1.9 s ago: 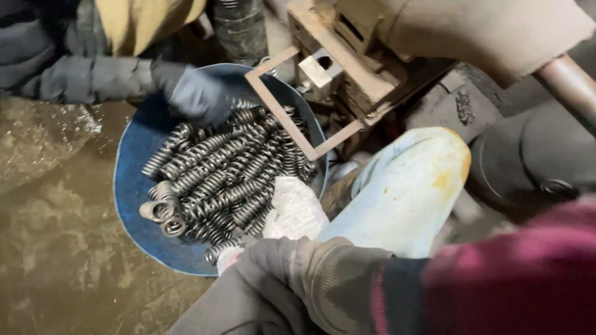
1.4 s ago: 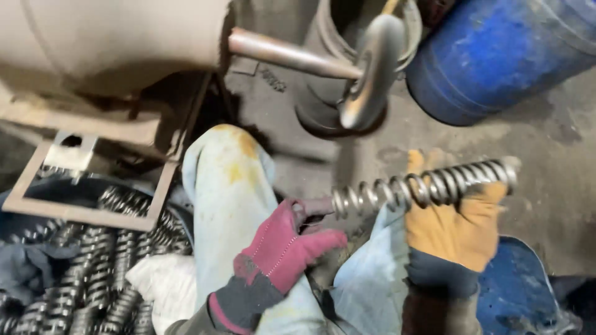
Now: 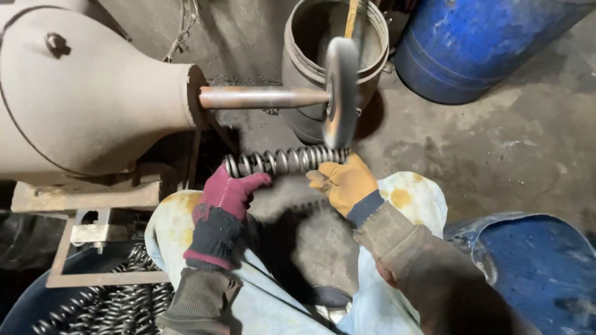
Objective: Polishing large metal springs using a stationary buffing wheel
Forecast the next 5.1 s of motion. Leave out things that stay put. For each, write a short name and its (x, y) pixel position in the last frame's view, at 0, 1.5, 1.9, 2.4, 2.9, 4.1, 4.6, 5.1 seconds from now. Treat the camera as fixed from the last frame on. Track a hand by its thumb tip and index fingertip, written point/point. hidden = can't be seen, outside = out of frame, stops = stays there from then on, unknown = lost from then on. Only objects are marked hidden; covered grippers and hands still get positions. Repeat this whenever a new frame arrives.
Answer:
large steel coil spring: (287, 161) (350, 157) (293, 161) (367, 153) (391, 156) (307, 157) (295, 161) (292, 159)
left hand: (271, 180)/(253, 172) (316, 192)/(315, 173) (288, 175)/(270, 159) (349, 169)/(333, 164) (360, 173)/(336, 163) (293, 173)/(272, 160) (282, 184)/(275, 169) (268, 182)/(244, 168)
right hand: (326, 166)/(333, 158) (396, 156)/(383, 169) (348, 165)/(344, 167) (396, 174)/(399, 166) (411, 176)/(419, 173) (361, 163)/(369, 173) (335, 165)/(347, 159) (324, 161)/(336, 157)

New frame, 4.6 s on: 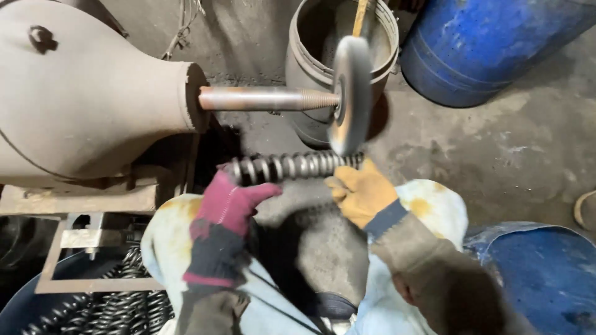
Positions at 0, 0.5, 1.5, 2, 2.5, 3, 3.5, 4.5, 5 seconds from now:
large steel coil spring: (297, 167) (295, 166) (403, 170) (295, 165) (314, 168) (401, 172) (328, 163) (381, 165) (355, 163)
left hand: (284, 193)/(276, 177) (269, 190)/(244, 175) (371, 179)/(342, 175) (283, 189)/(252, 169) (309, 184)/(286, 168) (370, 180)/(343, 174) (309, 177)/(289, 166) (358, 173)/(338, 168) (333, 181)/(319, 169)
right hand: (339, 172)/(351, 166) (327, 168)/(340, 163) (427, 180)/(435, 176) (337, 173)/(346, 168) (350, 178)/(356, 164) (424, 184)/(436, 187) (376, 173)/(376, 174) (401, 188)/(416, 189) (380, 172)/(389, 171)

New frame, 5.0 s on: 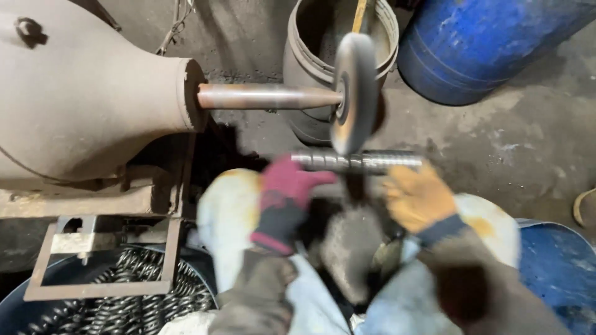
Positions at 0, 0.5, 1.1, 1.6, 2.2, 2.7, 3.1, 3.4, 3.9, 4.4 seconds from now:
large steel coil spring: (356, 161) (283, 160) (301, 171) (285, 184) (288, 175) (288, 170) (285, 172) (284, 169) (293, 172) (348, 180)
left hand: (334, 180)/(319, 168) (282, 183)/(249, 166) (296, 189)/(272, 174) (280, 208)/(243, 186) (280, 191)/(247, 173) (274, 183)/(245, 166) (271, 179)/(244, 164) (269, 177)/(244, 162) (261, 187)/(231, 167) (314, 212)/(284, 175)
right hand: (380, 171)/(390, 170) (335, 173)/(352, 170) (347, 185)/(350, 179) (329, 190)/(330, 191) (326, 181)/(330, 173) (326, 177)/(331, 171) (326, 174)/(330, 169) (329, 173)/(332, 169) (346, 185)/(351, 177) (390, 198)/(387, 208)

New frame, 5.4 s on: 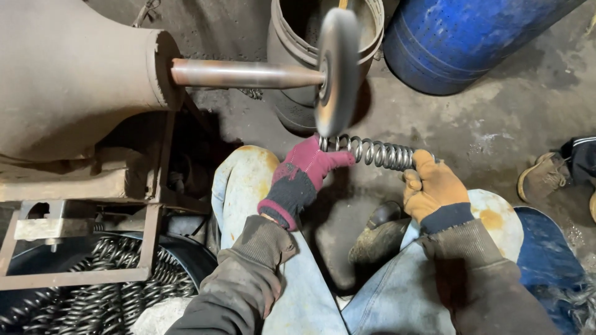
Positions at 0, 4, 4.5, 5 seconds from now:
large steel coil spring: hidden outside (129, 292) (276, 238)
left hand: (357, 156)/(312, 134) outside outside outside/(187, 236)

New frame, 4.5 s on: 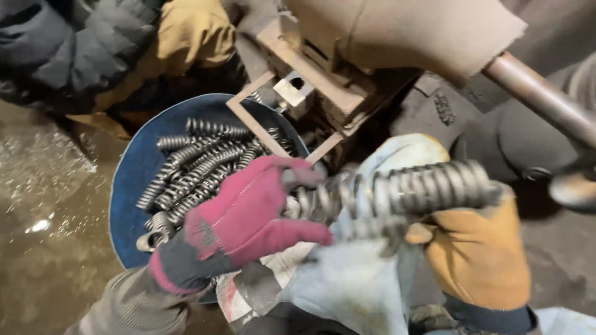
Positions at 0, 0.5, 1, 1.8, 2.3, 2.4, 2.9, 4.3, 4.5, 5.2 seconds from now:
large steel coil spring: (391, 194) (532, 262) outside outside (493, 172) (494, 171) (524, 191) (505, 181) outside outside
left hand: (335, 241)/(294, 214) (484, 258)/(459, 195) (561, 268)/(505, 196) (587, 238)/(551, 225) (482, 184)/(460, 153) (494, 186)/(463, 153) (500, 194)/(491, 172) (502, 191)/(491, 165) (583, 256)/(535, 223) outside/(546, 224)
right hand: (400, 216)/(424, 235) (528, 297)/(529, 280) outside outside/(595, 289) (507, 209)/(523, 212) (509, 207)/(519, 208) (558, 224)/(554, 227) (547, 244)/(555, 246) outside outside

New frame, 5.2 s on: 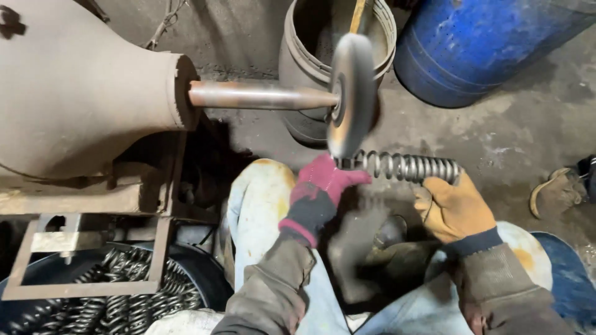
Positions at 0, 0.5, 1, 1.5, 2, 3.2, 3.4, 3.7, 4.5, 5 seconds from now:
large steel coil spring: (397, 167) (299, 161) (295, 158) (386, 166) (339, 159) (276, 159) (356, 164) (326, 161) (303, 162) (397, 173)
left hand: (364, 176)/(335, 173) (284, 178)/(263, 168) (289, 176)/(265, 161) (360, 178)/(334, 170) (314, 173)/(297, 164) (267, 181)/(235, 163) (334, 182)/(317, 165) (311, 176)/(300, 164) (296, 193)/(275, 159) (356, 177)/(346, 166)
right hand: (417, 178)/(434, 192) (355, 172)/(360, 178) (346, 167)/(351, 167) (414, 180)/(418, 179) (369, 176)/(379, 179) (364, 168)/(365, 167) (396, 165)/(391, 173) (369, 186)/(366, 192) (343, 171)/(354, 160) (422, 194)/(432, 201)

